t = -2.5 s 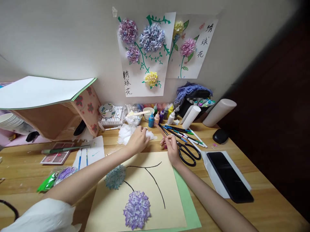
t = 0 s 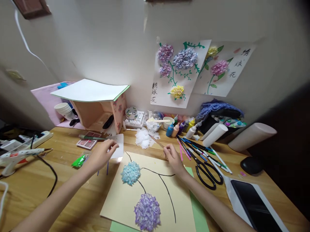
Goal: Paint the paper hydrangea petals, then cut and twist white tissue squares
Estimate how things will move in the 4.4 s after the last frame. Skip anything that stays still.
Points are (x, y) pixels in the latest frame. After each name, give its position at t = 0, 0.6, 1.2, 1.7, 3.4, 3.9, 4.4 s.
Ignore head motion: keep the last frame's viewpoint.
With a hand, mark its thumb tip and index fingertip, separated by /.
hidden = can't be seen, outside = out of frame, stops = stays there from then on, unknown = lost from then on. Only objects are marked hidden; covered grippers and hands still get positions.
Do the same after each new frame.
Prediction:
cream paper sheet with blue and purple hydrangeas: (151, 192) (151, 192) (150, 191) (154, 176) (149, 172) stops
flat wooden craft stick: (156, 142) (116, 145) stops
left hand: (118, 145)/(117, 148) (92, 174)/(93, 182) (118, 185)/(117, 186) (118, 178)/(119, 174) unknown
right hand: (165, 148)/(165, 152) (125, 144)/(124, 149) (194, 187)/(193, 190) (195, 192)/(190, 189) (161, 154)/(160, 156) (159, 157)/(159, 160) (158, 154)/(158, 156)

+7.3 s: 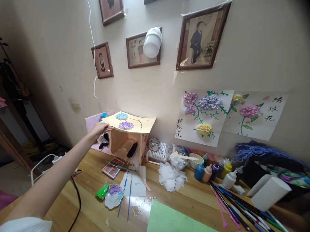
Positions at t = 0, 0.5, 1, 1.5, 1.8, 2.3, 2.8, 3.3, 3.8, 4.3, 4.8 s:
cream paper sheet with blue and purple hydrangeas: (130, 122) (133, 119) (123, 129) (119, 138) (121, 137) (124, 126) (141, 131) (145, 133) stops
thin blue paintbrush: (130, 197) (130, 197) (130, 197) (130, 197) (130, 193) (133, 197) (186, 163) (185, 163) (185, 164) (187, 164) (188, 165)
left hand: (110, 125)/(111, 123) (108, 129)/(108, 130) (94, 149)/(95, 151) (92, 163)/(93, 166) (94, 161)/(94, 164) (99, 147)/(98, 151) (116, 148)/(116, 150) (120, 149)/(121, 152) stops

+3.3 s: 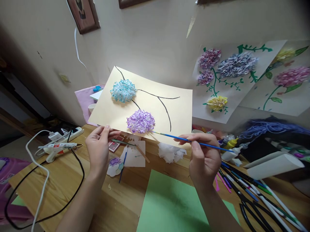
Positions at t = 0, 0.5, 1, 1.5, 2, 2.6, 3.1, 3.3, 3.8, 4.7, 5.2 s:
cream paper sheet with blue and purple hydrangeas: (143, 107) (145, 107) (145, 107) (145, 107) (123, 97) (124, 101) (124, 101) (124, 101) (122, 100) (122, 99) (137, 106)
thin blue paintbrush: (193, 141) (194, 142) (196, 143) (198, 144) (134, 162) (123, 160) (118, 159) (116, 159) (118, 161) (127, 155) (204, 136)
left hand: (112, 125)/(113, 129) (113, 125)/(114, 130) (113, 125)/(114, 130) (113, 126)/(114, 130) (92, 121)/(95, 126) (95, 120)/(98, 125) (95, 120)/(99, 125) (95, 120)/(98, 125) (94, 120)/(97, 124) (92, 119)/(96, 125) (107, 123)/(109, 125)
right hand: (193, 140)/(190, 140) (191, 140)/(187, 140) (194, 141)/(190, 141) (195, 141)/(191, 141) (137, 165)/(131, 164) (125, 160)/(122, 161) (117, 158)/(116, 160) (115, 159)/(114, 161) (117, 160)/(115, 162) (134, 150)/(132, 153) (215, 136)/(204, 136)

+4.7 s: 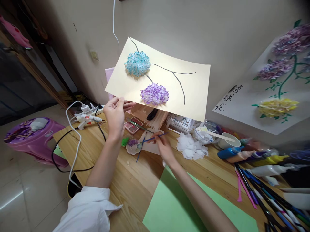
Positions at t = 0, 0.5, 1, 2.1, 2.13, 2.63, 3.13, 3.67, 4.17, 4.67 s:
cream paper sheet with blue and purple hydrangeas: (159, 79) (173, 90) (182, 96) (185, 97) (185, 97) (185, 97) (186, 97) (186, 97) (186, 98) (184, 96)
thin blue paintbrush: (151, 139) (267, 141) (260, 147) (251, 144) (251, 144) (259, 148) (258, 146) (262, 149) (268, 153) (268, 154)
left hand: (125, 96)/(127, 103) (139, 103)/(139, 106) (146, 106)/(146, 109) stops
right hand: (156, 136)/(153, 138) (287, 145)/(267, 140) (273, 148)/(248, 141) (262, 143)/(241, 138) (262, 143)/(241, 138) (271, 148)/(250, 143) (268, 145)/(247, 142) (269, 147)/(247, 143) (273, 151)/(249, 145) unknown

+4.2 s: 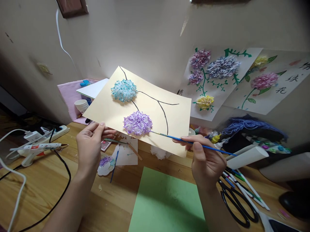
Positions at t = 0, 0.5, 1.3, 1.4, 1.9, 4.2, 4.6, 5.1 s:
cream paper sheet with blue and purple hydrangeas: (141, 108) (139, 107) (141, 107) (141, 108) (140, 107) (119, 90) (125, 91) (151, 114)
thin blue paintbrush: (193, 143) (193, 144) (194, 146) (194, 146) (195, 147) (182, 166) (124, 160) (122, 165)
left hand: (107, 123)/(108, 127) (106, 122)/(107, 127) (106, 123)/(108, 126) (106, 123)/(107, 127) (106, 123)/(107, 127) (72, 121)/(74, 125) (73, 119)/(75, 126) (108, 126)/(109, 129)

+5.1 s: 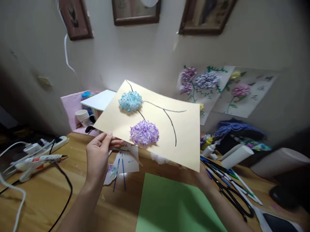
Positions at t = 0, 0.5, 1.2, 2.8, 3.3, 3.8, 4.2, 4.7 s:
cream paper sheet with blue and purple hydrangeas: (151, 121) (189, 158) (193, 159) (118, 101) stops
white tissue roll: (237, 155) (237, 155) (237, 155) (237, 155) (237, 155) (237, 155) (229, 165) (250, 190)
left hand: (115, 133)/(115, 137) (168, 159)/(164, 165) (162, 163)/(155, 169) (155, 140)/(166, 150) unknown

